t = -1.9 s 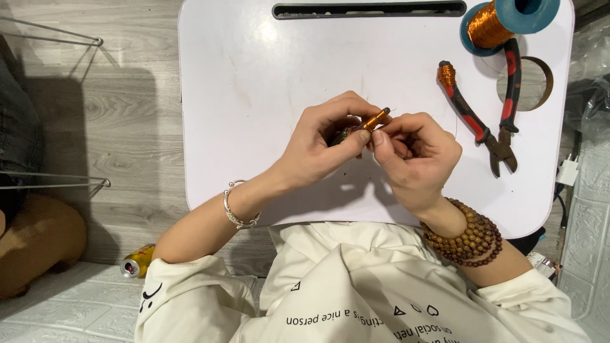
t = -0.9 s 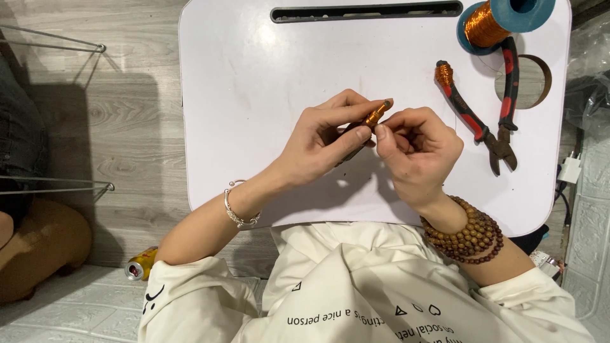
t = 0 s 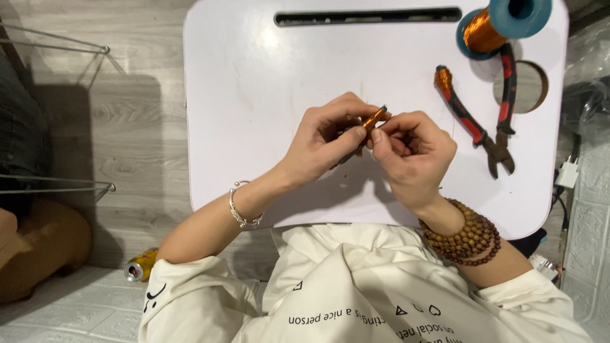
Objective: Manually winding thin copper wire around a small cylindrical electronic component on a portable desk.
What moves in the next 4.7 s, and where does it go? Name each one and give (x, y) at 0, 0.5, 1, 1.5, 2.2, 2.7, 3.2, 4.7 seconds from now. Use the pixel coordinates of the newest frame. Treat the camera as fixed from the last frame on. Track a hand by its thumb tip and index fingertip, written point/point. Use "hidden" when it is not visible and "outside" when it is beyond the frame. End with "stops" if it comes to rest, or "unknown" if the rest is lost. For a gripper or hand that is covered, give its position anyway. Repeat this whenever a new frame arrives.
small cylindrical component wound with copper wire: (365, 127) (358, 135) (347, 139) (351, 130) (346, 131) (344, 128) (343, 127) (351, 124)
left hand: (362, 128)/(382, 111) (362, 137)/(373, 117) (351, 135)/(366, 121) (348, 127)/(369, 113) (342, 131)/(364, 119) (342, 133)/(362, 118) (342, 133)/(361, 119) (352, 124)/(371, 103)
right hand: (370, 125)/(379, 130) (367, 132)/(373, 135) (359, 133)/(365, 137) (368, 126)/(372, 128) (368, 127)/(375, 130) (367, 126)/(376, 129) (366, 126)/(376, 128) (376, 118)/(386, 121)

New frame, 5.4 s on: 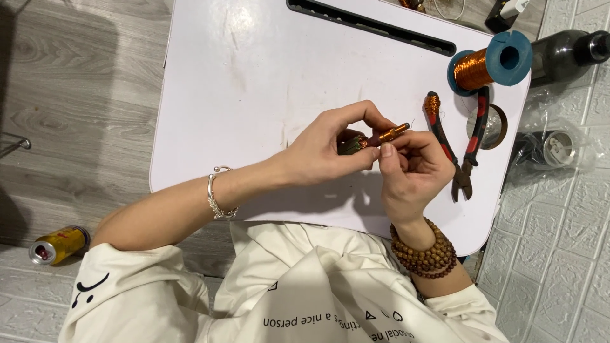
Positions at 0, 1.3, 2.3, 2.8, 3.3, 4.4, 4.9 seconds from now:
left hand: (376, 150)/(392, 129) (376, 137)/(399, 121) (374, 139)/(401, 122) (373, 141)/(398, 125) (370, 144)/(398, 127) (366, 150)/(397, 127) (375, 146)/(395, 121)

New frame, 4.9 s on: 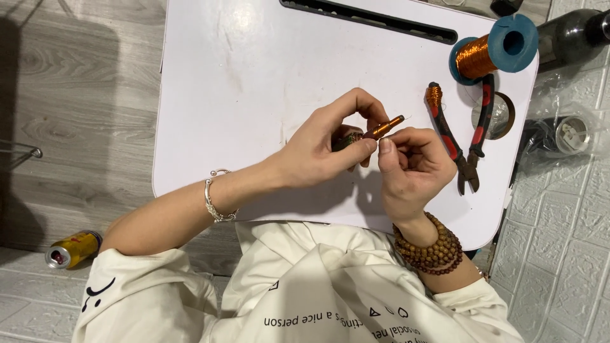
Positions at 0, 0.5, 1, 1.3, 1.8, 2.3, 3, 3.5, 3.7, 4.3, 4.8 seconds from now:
left hand: (371, 142)/(390, 114) (373, 131)/(391, 118) (373, 141)/(389, 121) (374, 139)/(391, 125) (368, 141)/(383, 131) (368, 143)/(381, 136) (365, 145)/(378, 138) (365, 148)/(377, 138) (363, 147)/(378, 141) (373, 142)/(392, 128) (368, 140)/(393, 126)

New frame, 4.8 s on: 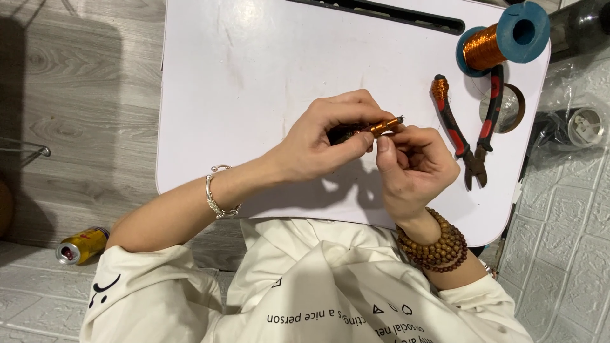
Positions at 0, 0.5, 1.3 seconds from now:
left hand: (369, 137)/(395, 122) (368, 140)/(395, 120) (381, 134)/(397, 111)

